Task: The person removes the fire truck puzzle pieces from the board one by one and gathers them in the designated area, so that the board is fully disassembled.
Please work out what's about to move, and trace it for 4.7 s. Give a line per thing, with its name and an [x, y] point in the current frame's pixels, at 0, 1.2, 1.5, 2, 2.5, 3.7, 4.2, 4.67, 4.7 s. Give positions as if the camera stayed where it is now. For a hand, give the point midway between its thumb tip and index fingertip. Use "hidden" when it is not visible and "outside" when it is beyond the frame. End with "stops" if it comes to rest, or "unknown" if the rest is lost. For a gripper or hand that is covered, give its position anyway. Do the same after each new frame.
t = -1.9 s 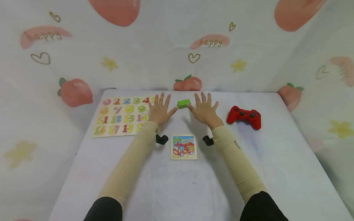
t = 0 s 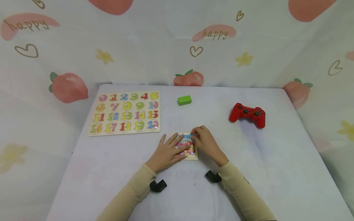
light blue puzzle corner piece with ladder: [191, 138] [232, 134] stops
right hand: [190, 137] [232, 132] [232, 132] [231, 132] [195, 145] [191, 146] [192, 144] stops

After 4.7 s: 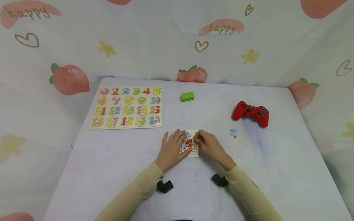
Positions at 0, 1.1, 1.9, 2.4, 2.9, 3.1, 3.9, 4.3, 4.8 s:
red puzzle piece with yellow hose reel: [191, 144] [235, 142] stops
red and yellow puzzle corner piece with wheel: [194, 151] [194, 151] [194, 151] [194, 151] [194, 151] [192, 150] [193, 149] [196, 150] [230, 150]
right hand: [194, 140] [239, 139] [239, 141] [229, 140] [193, 149] [192, 151] [193, 150] [198, 148] [232, 148]

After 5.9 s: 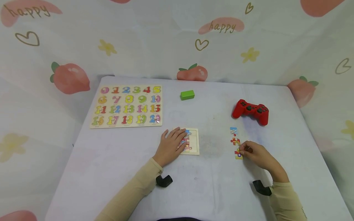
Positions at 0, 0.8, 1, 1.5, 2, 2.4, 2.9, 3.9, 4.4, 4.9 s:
blue and green puzzle edge piece: [188, 132] [188, 132] [188, 132] [188, 132] [186, 132] [186, 132] [185, 132] [212, 128] [222, 129] [221, 129]
right hand: [240, 153] [202, 135] [191, 136] [189, 136] [188, 136] [188, 131] [188, 130] [216, 126] [225, 127] [223, 130]

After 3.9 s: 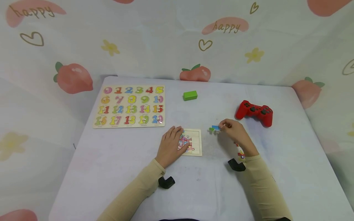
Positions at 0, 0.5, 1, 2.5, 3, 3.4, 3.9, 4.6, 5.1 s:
blue and green puzzle edge piece: [215, 129] [225, 130] stops
right hand: [219, 127] [229, 128] [226, 131] [189, 143] [189, 141] [190, 141] stops

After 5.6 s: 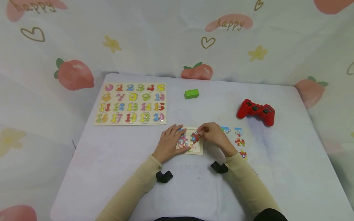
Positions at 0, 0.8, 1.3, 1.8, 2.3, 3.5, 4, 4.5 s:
red puzzle piece with blue window: [195, 138] [228, 143] stops
left hand: [186, 140] [186, 140] [187, 140] [186, 139] [187, 140] [183, 134] stops
right hand: [197, 134] [231, 139] [229, 138] [229, 141] [226, 140] [189, 149] stops

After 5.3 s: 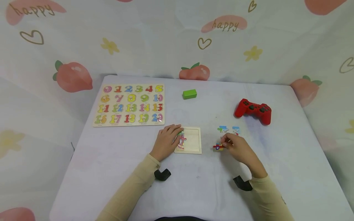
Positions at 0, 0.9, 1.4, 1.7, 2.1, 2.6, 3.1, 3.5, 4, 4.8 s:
red puzzle edge piece with blue wheel: [218, 147] [226, 153] [225, 153] [228, 152] [228, 152] [228, 152] [228, 152] [228, 152] [228, 152] hidden
right hand: [222, 145] [229, 150] [228, 150] [217, 142] [188, 136] [183, 136] [182, 134] [183, 133] [180, 130] [185, 125]

